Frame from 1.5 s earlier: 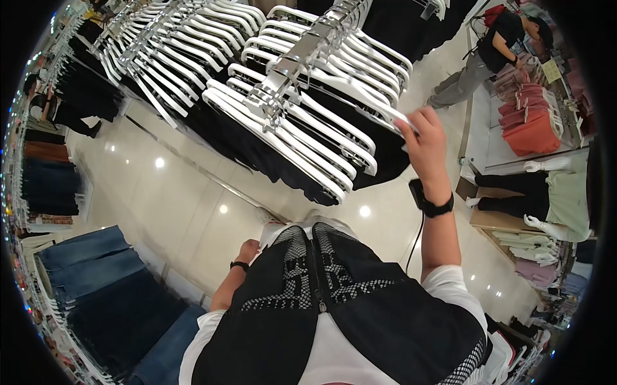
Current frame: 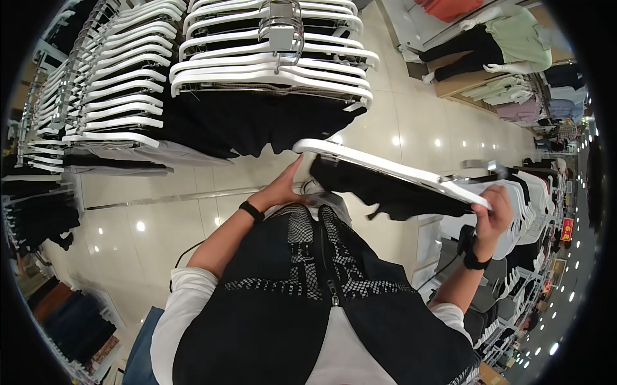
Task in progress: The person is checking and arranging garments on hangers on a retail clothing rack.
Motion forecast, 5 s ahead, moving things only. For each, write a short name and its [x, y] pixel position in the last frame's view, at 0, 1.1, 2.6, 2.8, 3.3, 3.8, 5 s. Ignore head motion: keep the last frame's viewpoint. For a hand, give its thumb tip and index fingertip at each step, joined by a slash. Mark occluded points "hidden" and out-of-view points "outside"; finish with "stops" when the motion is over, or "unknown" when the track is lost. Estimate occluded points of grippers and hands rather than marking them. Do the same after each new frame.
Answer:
black pants on a white hanger: [390, 191] [341, 158] [227, 244] [225, 248] [220, 256] [215, 250] [212, 235]
left hand: [309, 198]/[303, 158] [327, 195]/[329, 183] [239, 274]/[238, 256] [236, 276]/[238, 261] [233, 280]/[234, 263] [229, 276]/[228, 258] [206, 291]/[198, 255]
right hand: [470, 204]/[483, 201] [438, 124]/[442, 122] [291, 240]/[309, 231] [281, 251]/[298, 243] [273, 258]/[288, 251] [266, 246]/[281, 238] [291, 174]/[306, 170]

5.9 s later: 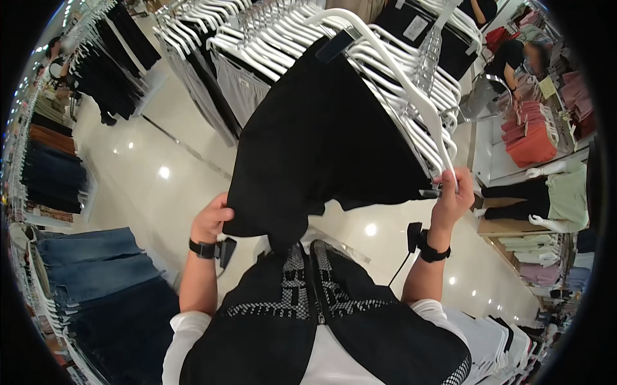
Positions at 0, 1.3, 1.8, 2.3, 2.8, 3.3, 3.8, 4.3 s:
black pants on a white hanger: [323, 144] [316, 153] [311, 166] [313, 163] [284, 136] [270, 125] [259, 122] [257, 121]
left hand: [228, 213]/[253, 197] [199, 192]/[259, 182] [217, 186]/[254, 183] [255, 195]/[271, 195] [277, 209]/[276, 191] [273, 180]/[281, 165] [234, 139]/[252, 162] [217, 116]/[242, 139]
right hand: [449, 167]/[442, 178] [410, 164]/[415, 171] [398, 173]/[406, 178] [398, 170]/[409, 173] [366, 152]/[386, 154] [341, 127]/[365, 138] [320, 128]/[339, 142] [318, 147]/[330, 160]

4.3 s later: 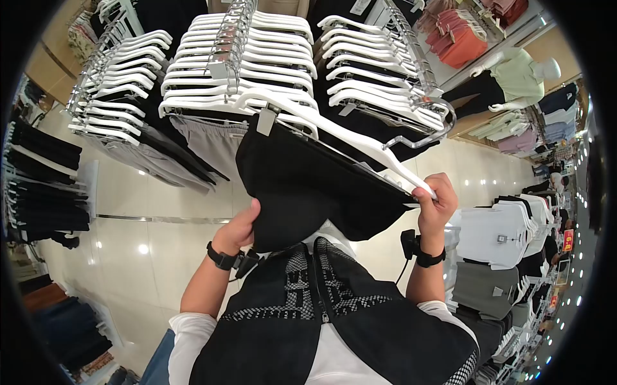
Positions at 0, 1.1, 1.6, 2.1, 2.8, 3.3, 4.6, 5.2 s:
black pants on a white hanger: [318, 183] [425, 193] [432, 181] [482, 174] [467, 126] [464, 114] hidden hidden
left hand: [254, 197]/[287, 201] [377, 213]/[384, 212] [372, 219]/[364, 217] [355, 211]/[349, 216] [347, 206]/[342, 217] [369, 206]/[356, 215] [342, 256]/[340, 259] [297, 266]/[299, 263]
right hand: [412, 187]/[420, 190] [481, 195]/[483, 196] [498, 185]/[497, 183] [526, 178]/[528, 184] [498, 122]/[502, 123] [491, 104]/[495, 103] [461, 105]/[458, 103] [360, 191]/[355, 180]

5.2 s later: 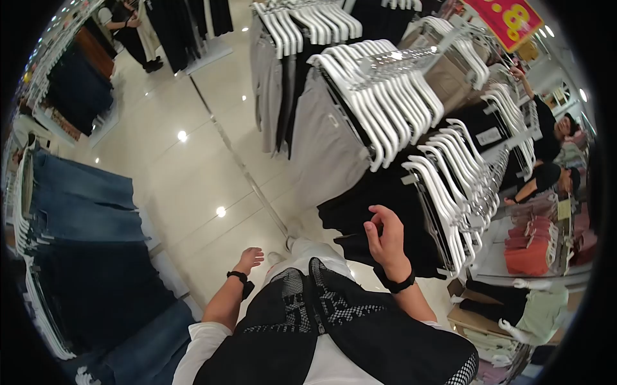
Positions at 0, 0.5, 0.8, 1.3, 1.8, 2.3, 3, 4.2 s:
left hand: [258, 249]/[261, 250] [219, 261]/[215, 262] [214, 200]/[216, 203] [204, 141]/[205, 146] [200, 97]/[200, 101] [219, 57]/[217, 60] [273, 27]/[272, 30] [321, 32]/[320, 33]
right hand: [366, 222]/[372, 209] [298, 120]/[303, 106] [290, 89]/[295, 76] [283, 24]/[289, 13] [295, 20]/[307, 11] [310, 20]/[321, 16] [231, 2]/[230, 3] outside

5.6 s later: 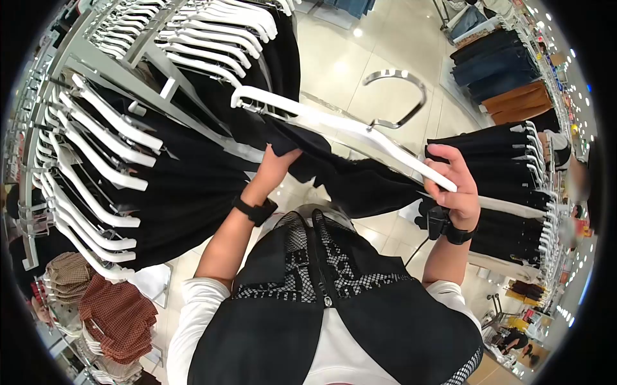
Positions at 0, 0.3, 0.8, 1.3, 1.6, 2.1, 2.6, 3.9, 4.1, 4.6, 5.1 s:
navy pants with a gold emblem on a white hanger: [337, 168] [324, 134] [312, 82] [310, 94] [315, 105] [313, 107] [317, 110] [325, 119] [313, 120] [308, 113] [307, 114]
left hand: [299, 150]/[298, 142] [300, 150]/[294, 131] [259, 175]/[267, 152] [247, 197]/[261, 184] [244, 173]/[253, 164] [257, 183]/[262, 173] [263, 185]/[264, 178] [262, 214]/[260, 207] [259, 209]/[257, 205] [253, 202]/[252, 200] [287, 198]/[281, 187]
right hand: [440, 202]/[427, 143] [403, 121]/[401, 94] [433, 54]/[437, 44] [424, 81]/[433, 66] [424, 90]/[433, 75] [424, 99]/[432, 84] [423, 92]/[430, 75] [422, 126]/[436, 119] [414, 126]/[429, 117] [406, 107]/[424, 97] [433, 120]/[438, 93]

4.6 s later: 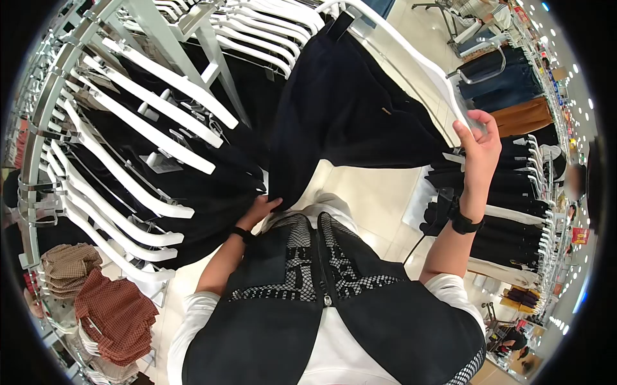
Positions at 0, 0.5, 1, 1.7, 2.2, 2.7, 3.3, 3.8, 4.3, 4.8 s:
navy pants with a gold emblem on a white hanger: [347, 116] [367, 117] [368, 107] [358, 118] [343, 119] [274, 101] [202, 88] [204, 99] stops
left hand: [279, 200]/[276, 199] [321, 197]/[312, 187] [359, 169]/[352, 164] [333, 154]/[332, 152] [308, 189]/[300, 187] [286, 255]/[282, 255] [254, 239]/[253, 240] [259, 225]/[261, 226] [296, 171]/[295, 172] [301, 49]/[294, 26]
right hand: [456, 121]/[467, 114] [480, 133]/[483, 113] [481, 100]/[479, 86] [466, 102]/[462, 80] [432, 108]/[433, 98] [343, 83]/[345, 73] [177, 63]/[177, 52] [264, 73]/[266, 44] [330, 84]/[321, 64] [303, 34]/[288, 15]

